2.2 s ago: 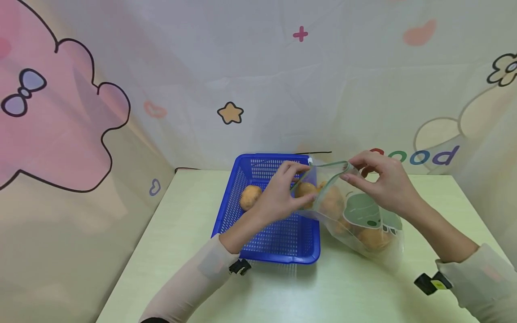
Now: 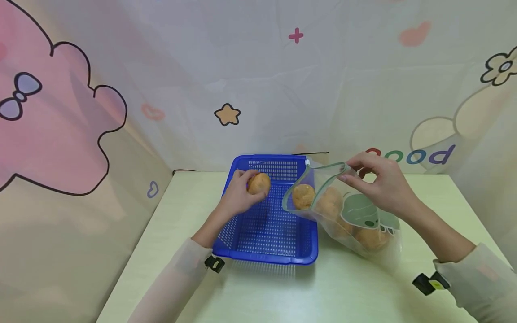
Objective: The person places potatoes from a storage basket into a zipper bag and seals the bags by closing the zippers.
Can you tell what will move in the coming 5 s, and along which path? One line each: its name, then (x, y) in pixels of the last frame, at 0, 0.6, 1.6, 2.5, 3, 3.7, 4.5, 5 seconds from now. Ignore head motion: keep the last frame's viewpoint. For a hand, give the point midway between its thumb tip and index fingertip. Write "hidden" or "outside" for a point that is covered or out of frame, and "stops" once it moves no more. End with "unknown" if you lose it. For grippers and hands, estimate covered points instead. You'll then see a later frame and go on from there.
clear zipper bag with green seal: (350, 211) (350, 211) (351, 210) (353, 195) (355, 197) (363, 197) (387, 178) (381, 186)
yellow oval potato: (258, 185) (304, 186) (328, 185) hidden hidden hidden hidden hidden
left hand: (267, 182) (307, 185) (295, 191) (323, 166) (328, 166) (329, 151) (323, 137) (325, 149)
right hand: (339, 175) (339, 176) (339, 175) (396, 154) (412, 153) (386, 185) (463, 135) (447, 135)

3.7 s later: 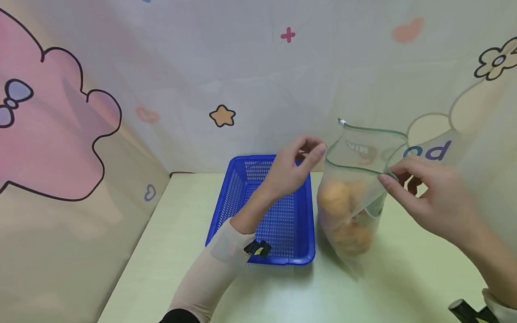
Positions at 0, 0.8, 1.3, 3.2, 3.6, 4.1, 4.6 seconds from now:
clear zipper bag with green seal: (357, 196) (381, 176) (376, 185) (375, 198) stops
left hand: (323, 150) (317, 136) (319, 148) (312, 155) (315, 156) (332, 190) (329, 193)
right hand: (380, 183) (455, 132) (440, 132) (454, 158) (453, 155) (451, 156) (404, 206)

